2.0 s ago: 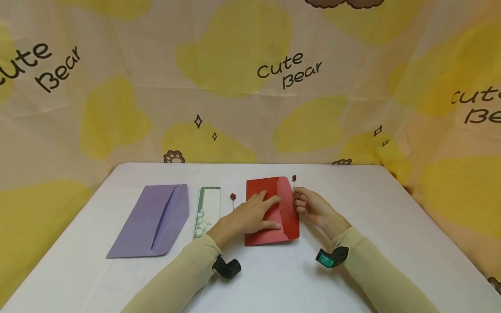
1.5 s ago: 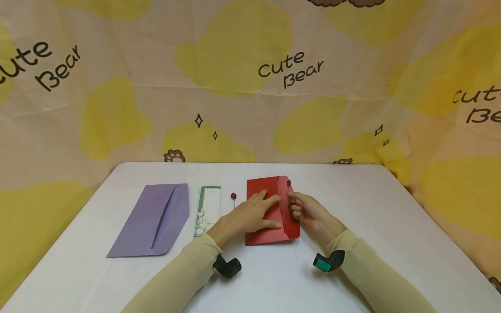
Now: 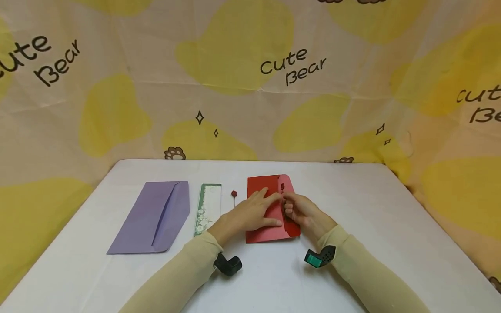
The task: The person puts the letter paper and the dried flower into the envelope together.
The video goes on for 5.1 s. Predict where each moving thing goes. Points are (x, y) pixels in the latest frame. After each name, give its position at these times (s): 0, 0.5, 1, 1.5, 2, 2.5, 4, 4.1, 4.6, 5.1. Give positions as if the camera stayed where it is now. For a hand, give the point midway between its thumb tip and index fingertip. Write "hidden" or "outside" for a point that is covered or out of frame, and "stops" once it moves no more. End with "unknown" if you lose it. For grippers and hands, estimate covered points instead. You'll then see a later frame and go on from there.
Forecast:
right hand: (279, 194) (279, 196) (278, 198) (278, 197) (279, 196) (283, 192) (297, 182) stops

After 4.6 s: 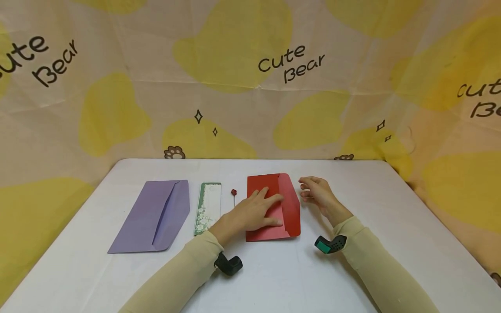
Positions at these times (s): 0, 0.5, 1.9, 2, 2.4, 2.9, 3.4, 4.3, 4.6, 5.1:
right hand: (297, 180) (297, 181) (296, 182) (296, 182) (296, 181) (296, 181) (295, 181) (288, 181) (280, 184) (267, 190)

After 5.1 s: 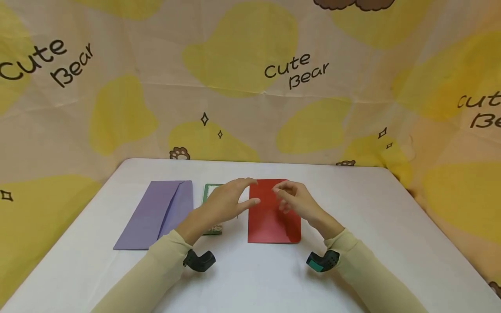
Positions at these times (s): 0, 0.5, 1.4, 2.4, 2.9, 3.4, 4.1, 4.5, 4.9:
left hand: (255, 194) (231, 194) (187, 185) (166, 194) (166, 198) (173, 209) (171, 213) (169, 211) (166, 212)
right hand: (270, 192) (259, 198) (239, 200) (215, 202) (203, 206) (185, 204) (186, 214) stops

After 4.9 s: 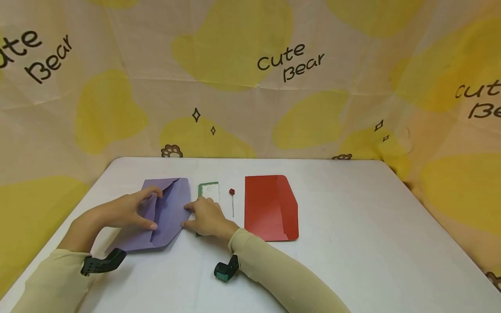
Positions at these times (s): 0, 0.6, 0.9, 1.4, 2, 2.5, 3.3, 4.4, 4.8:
green and white floral letter paper: (207, 207) (207, 207) (207, 207) (207, 207) (207, 207) (209, 210) (204, 209) (203, 198) (193, 200)
right hand: (180, 217) (180, 215) (179, 215) (184, 203) (202, 204) (204, 210) (201, 209) (201, 194) (193, 195)

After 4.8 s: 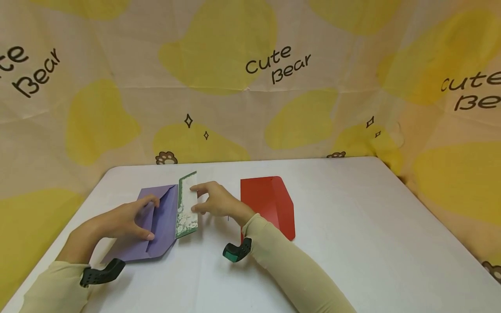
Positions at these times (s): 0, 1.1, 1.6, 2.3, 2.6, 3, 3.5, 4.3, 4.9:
green and white floral letter paper: (187, 205) (178, 214) (177, 214) (175, 217) (176, 217) (176, 217) (175, 218) (170, 218) (168, 218)
right hand: (187, 200) (180, 209) (180, 211) (178, 213) (179, 213) (179, 213) (178, 214) (175, 214) (171, 215)

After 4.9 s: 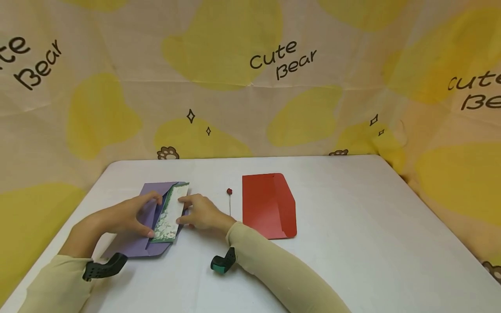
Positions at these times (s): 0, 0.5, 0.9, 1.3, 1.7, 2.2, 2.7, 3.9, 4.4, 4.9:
green and white floral letter paper: (170, 214) (168, 213) (166, 214) (165, 214) (162, 214) (161, 213) (159, 214) (160, 212) stops
right hand: (174, 211) (172, 211) (169, 211) (166, 212) (162, 212) (159, 211) (155, 211) stops

